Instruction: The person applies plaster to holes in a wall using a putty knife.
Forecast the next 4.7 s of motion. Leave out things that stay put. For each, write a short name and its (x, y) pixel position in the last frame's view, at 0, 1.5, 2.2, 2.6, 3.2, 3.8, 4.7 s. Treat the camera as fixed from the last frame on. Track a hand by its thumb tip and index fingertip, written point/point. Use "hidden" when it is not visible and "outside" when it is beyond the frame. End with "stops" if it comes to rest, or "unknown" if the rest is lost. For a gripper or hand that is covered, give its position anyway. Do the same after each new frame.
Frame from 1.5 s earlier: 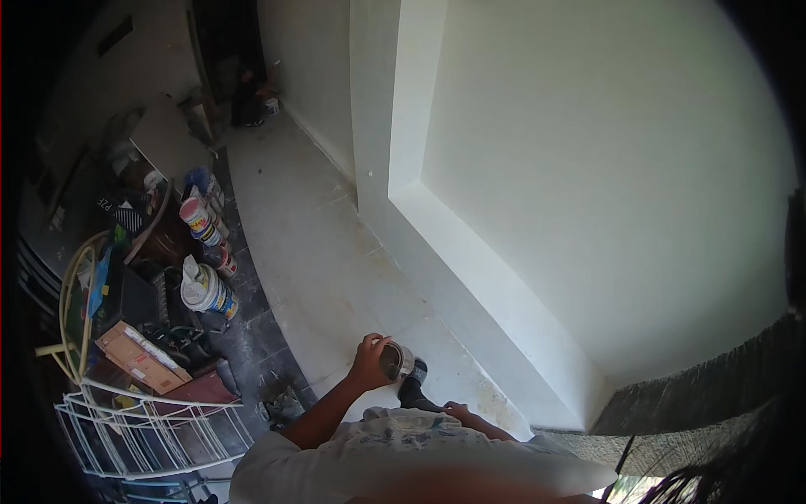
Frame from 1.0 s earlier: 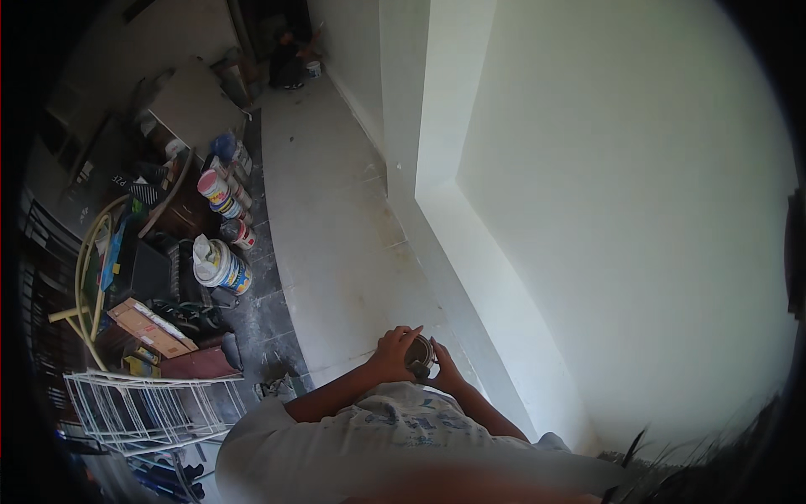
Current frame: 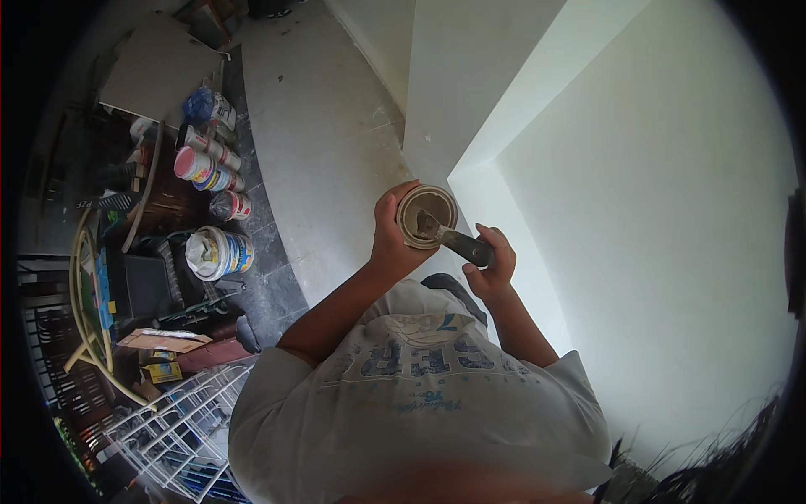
small open can of plaster: (427, 217) (440, 120) (391, 104) (372, 109) (382, 95) (375, 90) (372, 100)
dark-handled putty knife: (451, 239) (466, 119) (393, 96) (373, 98) (433, 120) (476, 122) (432, 104)
left hand: (441, 237)/(398, 185) (442, 141)/(452, 96) (388, 123)/(409, 87) (365, 133)/(394, 92) (363, 127)/(401, 52) (363, 118)/(381, 54) (361, 127)/(379, 62)
right hand: (451, 269)/(479, 224) (476, 131)/(477, 119) (401, 110)/(401, 96) (375, 106)/(379, 96) (473, 128)/(465, 130) (444, 143)/(449, 128) (419, 116)/(417, 103)

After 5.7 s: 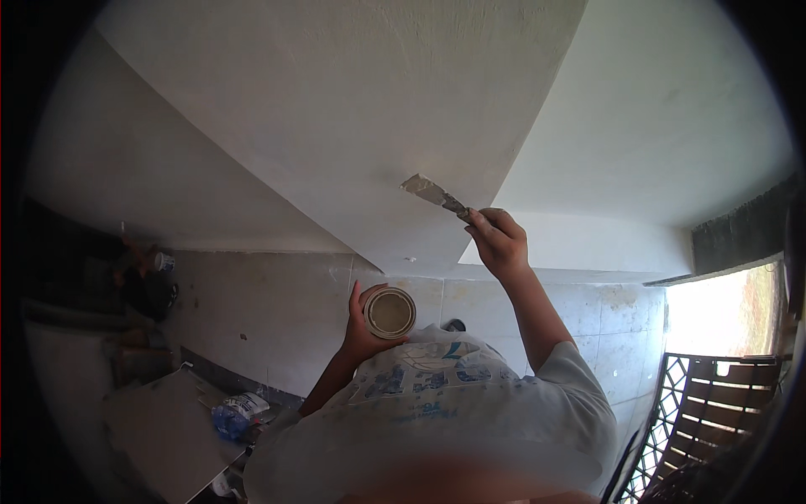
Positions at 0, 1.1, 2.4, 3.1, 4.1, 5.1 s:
small open can of plaster: (389, 312) (355, 280) (361, 283) (363, 282) (368, 281) (369, 286)
dark-handled putty knife: (453, 205) (470, 209) (481, 189) (496, 190) (491, 209) (513, 196)
left hand: (406, 340)/(356, 280) (367, 309)/(333, 240) (372, 313)/(337, 243) (373, 315)/(339, 243) (376, 314)/(348, 238) (378, 320)/(348, 244)
right hand: (468, 227)/(469, 210) (483, 224)/(486, 213) (493, 200)/(500, 189) (512, 198)/(518, 191) (506, 220)/(514, 213) (531, 204)/(536, 202)

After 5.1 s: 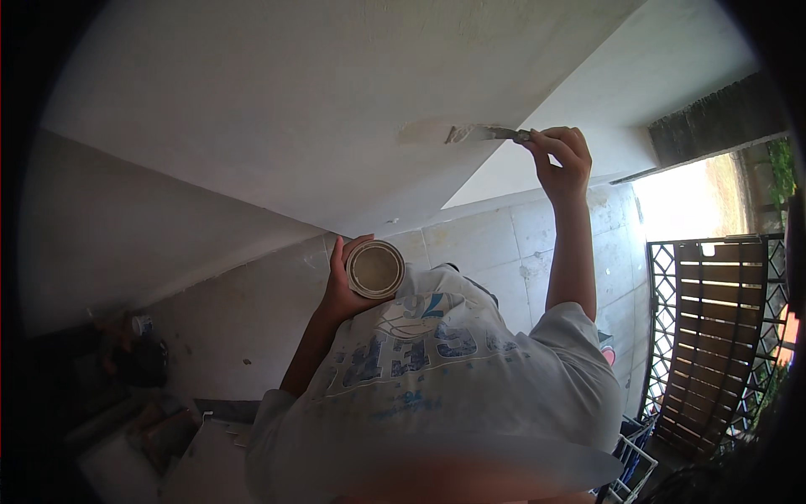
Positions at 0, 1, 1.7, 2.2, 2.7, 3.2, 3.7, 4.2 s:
small open can of plaster: (374, 268) (361, 274) (352, 277) (355, 281) (355, 280) (340, 280) (355, 300) (379, 315)
dark-handled putty knife: (506, 134) (555, 154) (573, 168) (549, 143) (480, 130) (598, 203) (567, 149) (467, 142)
left hand: (393, 299)/(338, 233) (380, 302)/(326, 238) (373, 303)/(311, 244) (376, 308)/(317, 248) (376, 308)/(317, 246) (361, 308)/(298, 250) (369, 329)/(323, 262) (400, 340)/(336, 289)
right hand: (526, 138)/(533, 136) (564, 162)/(573, 159) (581, 175)/(590, 171) (557, 150)/(566, 149) (500, 139)/(511, 135) (604, 211)/(609, 210) (574, 158)/(582, 156) (483, 148)/(496, 145)

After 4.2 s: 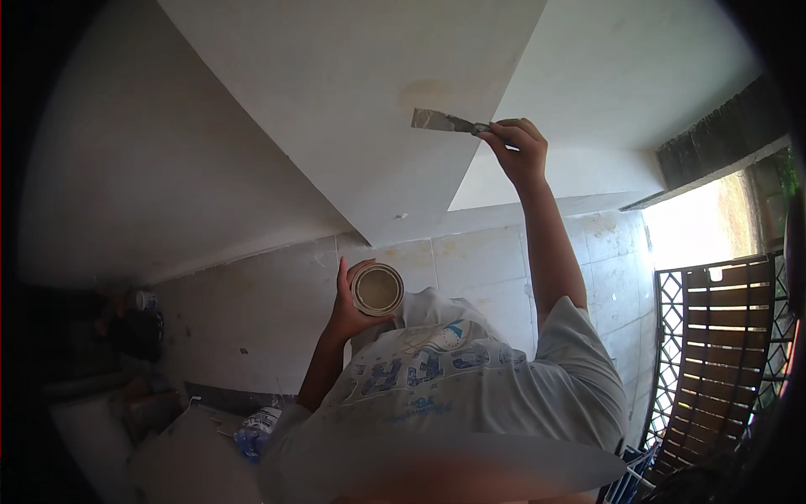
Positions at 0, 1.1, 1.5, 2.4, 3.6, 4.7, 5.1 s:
small open can of plaster: (377, 289) (389, 300) (378, 284) (300, 297) (309, 293) stops
dark-handled putty knife: (467, 127) (420, 261) (434, 257) (350, 197) (430, 65) (432, 54) (435, 63)
left hand: (394, 318)/(339, 256) (415, 319)/(346, 279) (403, 305)/(339, 259) (320, 323)/(269, 270) (322, 321)/(286, 260) stops
right hand: (481, 133)/(492, 130) (436, 261)/(415, 276) (454, 249)/(426, 272) (350, 227)/(345, 205) (464, 70)/(460, 54) (458, 61)/(464, 51) (461, 70)/(462, 59)

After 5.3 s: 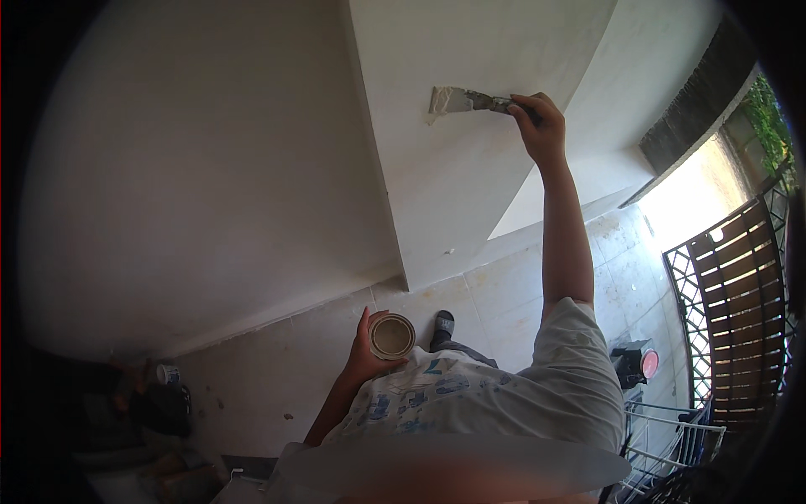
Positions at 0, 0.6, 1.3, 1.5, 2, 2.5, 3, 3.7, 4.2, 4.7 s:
small open can of plaster: (392, 335) (382, 335) (373, 356) (377, 361) (400, 354) (450, 349) (489, 311) (466, 345) (418, 368) (405, 388)
dark-handled putty knife: (489, 103) (525, 111) (514, 115) (464, 103) (445, 104) (554, 200) (546, 269) (558, 282) (484, 338) (461, 402)
left hand: (407, 363)/(363, 305) (399, 361)/(353, 304) (392, 381)/(342, 328) (395, 386)/(346, 333) (422, 378)/(365, 330) (472, 366)/(417, 330) (508, 327)/(468, 293) (488, 362)/(448, 329) (443, 385)/(397, 350) (425, 402)/(381, 373)
right hand: (511, 107)/(512, 99) (543, 118)/(545, 110) (533, 127)/(534, 121) (488, 109)/(489, 100) (473, 102)/(472, 91) (564, 205)/(556, 206) (559, 279)/(547, 283) (562, 299)/(550, 298) (503, 346)/(486, 346) (485, 406)/(488, 394)

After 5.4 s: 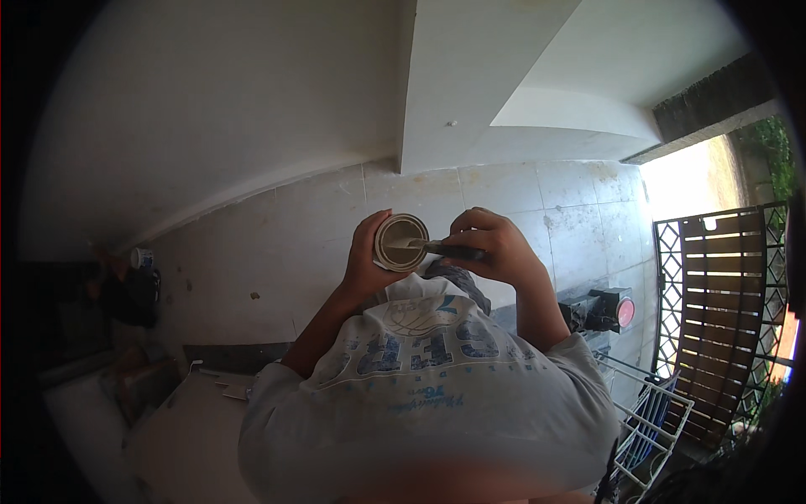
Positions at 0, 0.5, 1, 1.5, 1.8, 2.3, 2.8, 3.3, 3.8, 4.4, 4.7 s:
small open can of plaster: (401, 242) (403, 237) (391, 225) (395, 220) (393, 228) (412, 237) (463, 190) (471, 145) (461, 142) (462, 124) (463, 119)
dark-handled putty knife: (435, 247) (435, 236) (429, 236) (426, 221) (414, 234) (427, 235) (504, 167) (533, 136) (514, 153) (513, 118) (508, 114)
left hand: (413, 269)/(387, 213) (414, 266)/(391, 210) (402, 256)/(381, 198) (400, 253)/(398, 181) (402, 258)/(401, 189) (420, 263)/(436, 202) (455, 225)/(474, 158) (482, 180)/(465, 121) (470, 173)/(456, 118) (468, 154)/(460, 100) (471, 147)/(458, 95)
right hand: (449, 260)/(449, 243) (440, 247)/(436, 232) (438, 250)/(438, 237) (435, 240)/(439, 219) (426, 247)/(423, 230) (432, 247)/(430, 230) (510, 174)/(512, 163) (560, 134)/(553, 137) (527, 160)/(513, 157) (524, 131)/(510, 126) (522, 123)/(507, 122)

